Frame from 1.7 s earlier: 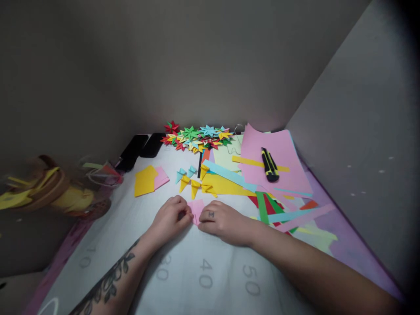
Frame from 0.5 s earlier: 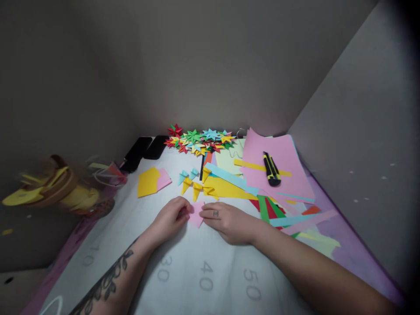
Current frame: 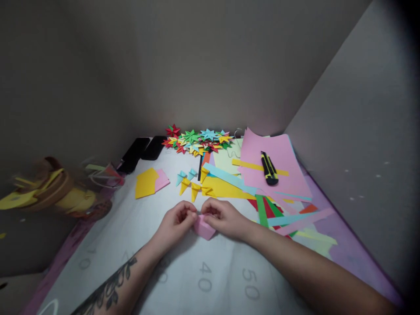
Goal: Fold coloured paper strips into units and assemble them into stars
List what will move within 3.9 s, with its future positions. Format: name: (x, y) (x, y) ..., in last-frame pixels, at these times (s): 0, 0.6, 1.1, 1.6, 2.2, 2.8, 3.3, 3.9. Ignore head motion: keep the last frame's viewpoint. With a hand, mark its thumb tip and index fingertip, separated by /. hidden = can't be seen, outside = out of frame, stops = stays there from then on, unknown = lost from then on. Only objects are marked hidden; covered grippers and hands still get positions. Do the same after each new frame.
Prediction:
small folded pink paper: (204, 227) (198, 206) (198, 211) stops
left hand: (197, 213)/(195, 212) (193, 212)/(195, 205) (191, 227)/(203, 225) (193, 232)/(204, 231) (192, 232)/(205, 223) (196, 235)/(204, 226) (197, 237)/(205, 230) (186, 229)/(199, 223)
right hand: (207, 217)/(202, 216) (202, 220)/(198, 217) (205, 221)/(204, 223) (206, 216)/(205, 221) (205, 211)/(206, 215) (205, 210)/(207, 213) (208, 204)/(212, 201) (212, 223)/(201, 225)

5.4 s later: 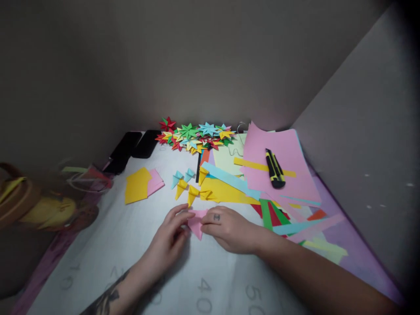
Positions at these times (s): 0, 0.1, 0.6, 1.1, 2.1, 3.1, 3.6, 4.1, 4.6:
left hand: (186, 230)/(196, 217) (188, 230)/(202, 224) (194, 231)/(197, 231) (200, 222)/(197, 224) (197, 226)/(197, 229) (197, 225)/(198, 229) (198, 225)/(197, 228) (199, 224)/(196, 228) (195, 218)/(189, 217)
right hand: (213, 231)/(201, 234) (213, 231)/(199, 232) (213, 241)/(201, 244) (212, 243)/(202, 242) (216, 243)/(203, 248) (216, 242)/(201, 246) (216, 242)/(203, 248) (216, 243)/(201, 247) (216, 247)/(201, 250)

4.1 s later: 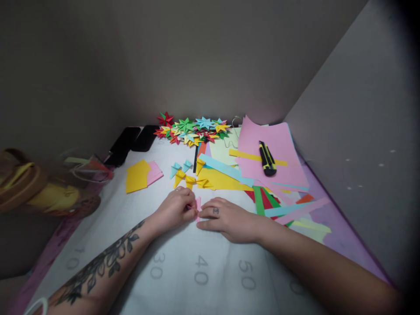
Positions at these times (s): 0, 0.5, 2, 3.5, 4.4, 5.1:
small folded pink paper: (198, 208) (196, 208) (195, 210) (190, 202) (195, 212) (194, 206)
left hand: (196, 209)/(194, 213) (192, 204)/(186, 202) (191, 210)/(193, 204) (187, 203)/(184, 194) (189, 210)/(193, 211) (196, 209)/(192, 205)
right hand: (212, 225)/(198, 229) (212, 228)/(197, 231) (216, 208)/(206, 205) (208, 205)/(210, 211) (206, 216)/(204, 218) (205, 211)/(200, 211)

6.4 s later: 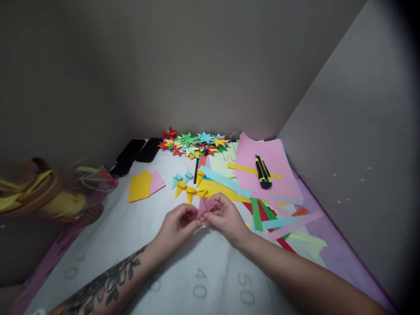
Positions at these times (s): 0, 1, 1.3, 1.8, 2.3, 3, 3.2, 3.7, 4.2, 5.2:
small folded pink paper: (206, 207) (204, 208) (208, 210) (212, 213) (206, 215) (205, 210) (204, 214) (205, 212) (203, 216) (205, 217)
left hand: (201, 220)/(198, 215) (195, 217)/(194, 224) (196, 222)/(197, 227) (199, 213)/(199, 213) (199, 218)/(196, 220) (199, 216)/(195, 215) (199, 216)/(197, 217) (199, 214)/(201, 219) (202, 217)/(200, 222) (197, 221)/(197, 227)
right hand: (204, 215)/(209, 205) (211, 209)/(218, 193) (206, 213)/(210, 202) (207, 213)/(211, 212) (209, 213)/(205, 212) (207, 219)/(203, 204) (207, 222)/(203, 208) (207, 220)/(199, 220) (206, 217)/(206, 215) (208, 208)/(218, 195)

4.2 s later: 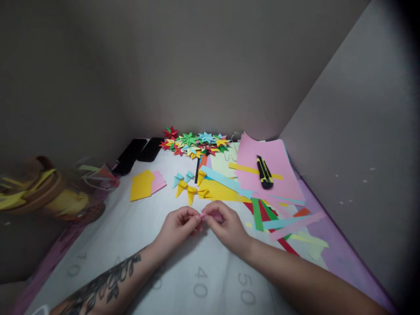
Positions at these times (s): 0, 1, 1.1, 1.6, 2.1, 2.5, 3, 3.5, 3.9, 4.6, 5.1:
small folded pink paper: (203, 215) (206, 216) (209, 214) (209, 204) (212, 199) (200, 218) (203, 219) (200, 214) (202, 214) (205, 213) (205, 214)
left hand: (203, 216)/(201, 221) (198, 220)/(198, 226) (197, 218)/(197, 224) (202, 212)/(200, 219) (201, 221)/(201, 227) (197, 213)/(196, 208) (200, 217)/(199, 217) (194, 214)/(200, 206) (192, 221)/(203, 206) (197, 219)/(200, 216) (195, 220)/(200, 219)
right hand: (207, 217)/(207, 214) (209, 208)/(219, 195) (215, 199)/(225, 188) (200, 213)/(200, 216) (209, 202)/(207, 206) (206, 214)/(201, 208) (210, 209)/(212, 206) (215, 211)/(203, 210) (212, 212)/(204, 212) (211, 215)/(207, 216) (212, 216)/(208, 216)

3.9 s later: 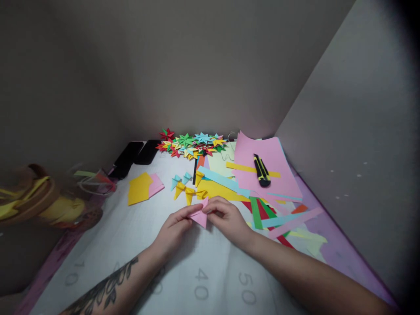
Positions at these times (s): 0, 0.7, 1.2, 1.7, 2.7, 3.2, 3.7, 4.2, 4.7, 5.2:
small folded pink paper: (200, 215) (203, 215) (203, 215) (203, 217) (200, 222) (200, 221) (196, 210) (203, 215) (208, 222) (204, 211)
left hand: (191, 224)/(201, 208) (195, 221)/(198, 218) (194, 222)/(199, 221) (195, 225)/(196, 225) (202, 224)/(197, 208) (199, 217)/(193, 206) (190, 206)/(188, 204) (197, 214)/(198, 211) (202, 221)/(203, 220) (196, 212)/(196, 211)
right hand: (210, 213)/(203, 214) (209, 217)/(206, 218) (210, 217)/(206, 218) (209, 219)/(208, 221) (206, 215)/(211, 209) (203, 217)/(210, 212) (210, 215)/(206, 208) (213, 213)/(204, 204) (205, 213)/(209, 218) (208, 201)/(204, 209)

